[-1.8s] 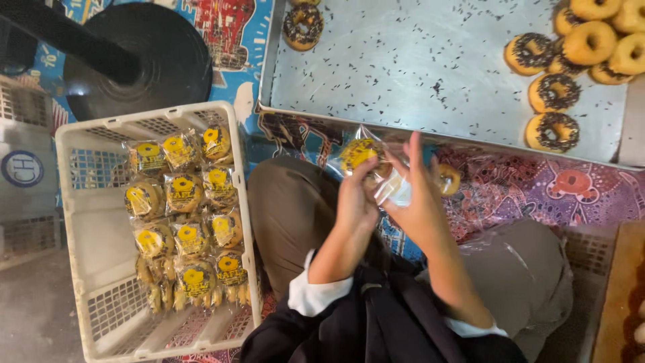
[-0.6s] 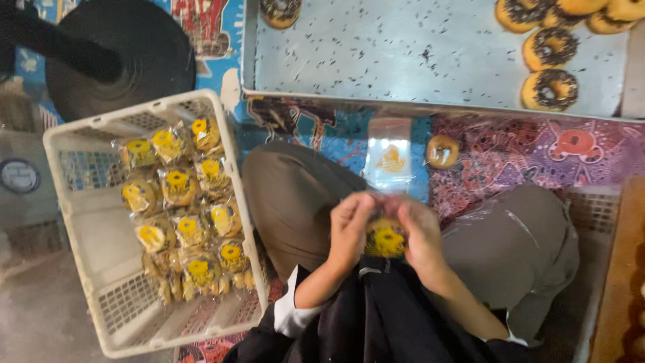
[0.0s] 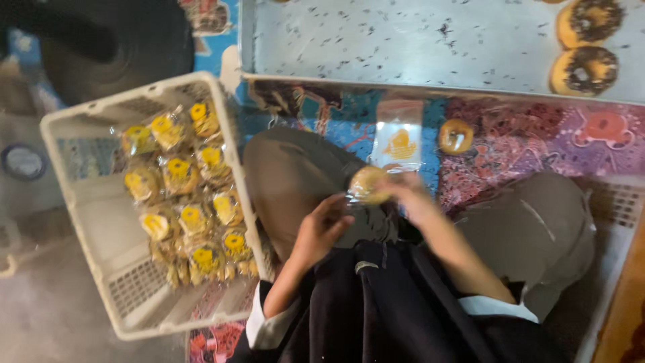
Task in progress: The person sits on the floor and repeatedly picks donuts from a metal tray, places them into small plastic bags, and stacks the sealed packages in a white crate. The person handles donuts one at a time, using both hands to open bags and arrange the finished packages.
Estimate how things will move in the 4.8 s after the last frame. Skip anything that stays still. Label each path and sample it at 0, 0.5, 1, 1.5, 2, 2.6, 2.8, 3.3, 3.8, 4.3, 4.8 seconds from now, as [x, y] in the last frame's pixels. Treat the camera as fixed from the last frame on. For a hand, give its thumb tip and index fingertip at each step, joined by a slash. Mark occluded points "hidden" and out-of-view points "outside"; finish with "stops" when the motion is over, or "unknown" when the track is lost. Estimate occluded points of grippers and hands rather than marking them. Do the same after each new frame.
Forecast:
chocolate sprinkle donut: [370, 186] [469, 139] [469, 139] [469, 139] [469, 139] [469, 139] [469, 139] [469, 139] [469, 139] hidden hidden
chocolate sprinkle donut: outside outside outside [326, 20] [371, 126] [408, 205] [405, 217] [396, 248] [331, 212] [475, 148] [486, 145]
clear bag with yellow logo: [368, 186] [467, 138] [467, 138] [467, 138] [467, 138] [467, 138] [467, 138] [467, 138] [467, 138] hidden hidden
clear bag with yellow logo: [398, 139] [422, 136] [311, 94] [250, 82] [344, 114] [412, 215] [399, 231] [373, 259] [328, 216] [471, 147] [483, 145]
clear bag with yellow logo: hidden hidden [402, 141] [402, 141] [402, 141] [402, 141] [402, 141] [402, 141] [402, 141] [402, 141] [407, 153]
left hand: [346, 221]/[340, 200] [405, 149]/[401, 98] [307, 121]/[330, 116] [249, 94]/[270, 76] [360, 120]/[358, 108] [403, 170]/[418, 168] [418, 228]/[416, 223] [383, 217]/[393, 205] [325, 235]/[321, 226] [409, 159]/[406, 139] [398, 159]/[389, 109]
right hand: [385, 186]/[388, 168] [400, 120]/[402, 108] [355, 173]/[344, 144] [307, 56]/outside [381, 146]/[441, 75] [449, 174]/[439, 162] [445, 211]/[447, 204] [401, 223]/[398, 213] [345, 215]/[348, 201] [485, 140]/[510, 131] [400, 132]/[395, 115]

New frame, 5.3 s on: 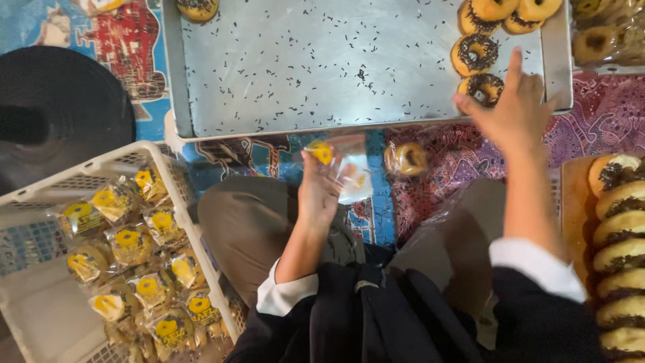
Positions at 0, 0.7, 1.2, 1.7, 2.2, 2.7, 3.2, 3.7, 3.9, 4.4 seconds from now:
chocolate sprinkle donut: [408, 158] [408, 158] [408, 158] [408, 158] [408, 158] [408, 158] [408, 158] [382, 231] [337, 291] outside
chocolate sprinkle donut: [482, 92] [380, 182] [373, 190] [383, 288] [386, 274] [338, 245] [357, 200] [371, 238] [328, 301] outside
clear bag with yellow logo: [406, 158] [406, 158] [406, 158] [406, 158] [406, 158] [406, 158] [406, 158] [382, 231] [336, 292] outside
clear bag with yellow logo: [328, 161] [363, 170] [370, 193] [382, 287] [387, 273] [338, 246] [357, 201] [371, 239] [327, 302] outside
left hand: [304, 157]/[325, 150] [339, 165]/[355, 151] [369, 195]/[348, 168] [385, 266]/[399, 265] [388, 272]/[397, 262] [312, 238]/[316, 233] [346, 222]/[340, 211] [350, 244]/[362, 218] [305, 302]/[313, 276] outside
right hand: [451, 103]/[509, 53] [379, 202]/[441, 145] [391, 189]/[387, 179] [442, 218]/[442, 214] [448, 219]/[434, 198] [348, 211]/[335, 212] [365, 205]/[369, 197] [386, 223]/[374, 220] [336, 270]/[325, 273] [357, 195]/[353, 195]

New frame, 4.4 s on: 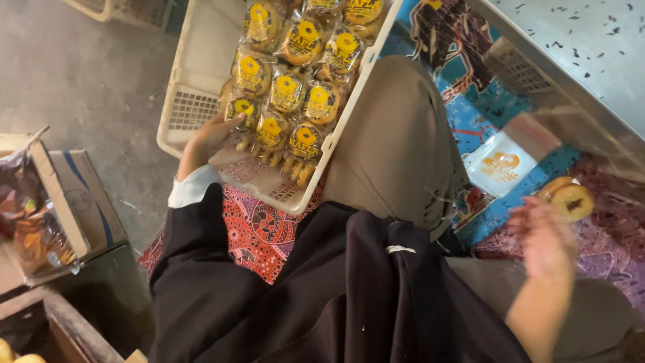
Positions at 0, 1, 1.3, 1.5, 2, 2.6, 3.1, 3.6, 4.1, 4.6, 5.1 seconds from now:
chocolate sprinkle donut: [571, 202] [454, 232] [313, 167] [296, 172] hidden hidden hidden hidden [345, 183] stops
chocolate sprinkle donut: [241, 109] [270, 110] stops
golden donut with sprinkled underside: outside outside outside outside outside outside outside outside [616, 208] [561, 268] [523, 232]
donut in clear bag: [554, 192] [456, 246] [304, 180] [293, 184] hidden hidden hidden hidden hidden hidden hidden
clear bag with yellow logo: [569, 201] [451, 228] [314, 164] [297, 168] hidden hidden hidden hidden [342, 179] stops
clear bag with yellow logo: [241, 109] [271, 108] stops
clear bag with yellow logo: [507, 159] [507, 159] [507, 159] [507, 159] [507, 159] [536, 196] [541, 151] outside [620, 197] [565, 264] [522, 229]
left hand: [240, 117]/[241, 117] [462, 192]/[482, 205] [305, 158]/[315, 135] [288, 165]/[284, 149] [351, 157]/[342, 144] [522, 190]/[569, 147] [555, 127]/[576, 148] outside [635, 206]/[639, 197] [585, 249]/[593, 258] [572, 304]/[594, 307]
right hand: [537, 210]/[529, 206] [456, 242]/[485, 223] [446, 226]/[465, 215] [453, 229]/[465, 220] outside [540, 176]/[549, 168] outside outside [619, 243]/outside [628, 285]/[641, 266] [505, 287]/[508, 272]

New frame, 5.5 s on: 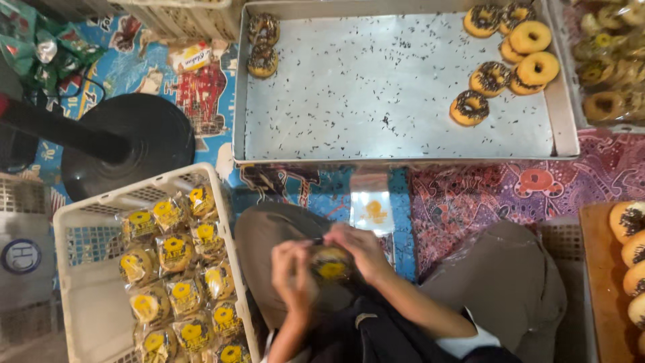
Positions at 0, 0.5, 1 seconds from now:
golden donut with sprinkled underside: [331, 264] [361, 233] [428, 204]
clear bag with yellow logo: [331, 264] [361, 233] [427, 204]
left hand: [301, 255]/[307, 251] [337, 274]/[329, 251] [367, 230]/[357, 187]
right hand: [340, 243]/[332, 247] [366, 236]/[370, 220] [362, 206]/[361, 192]

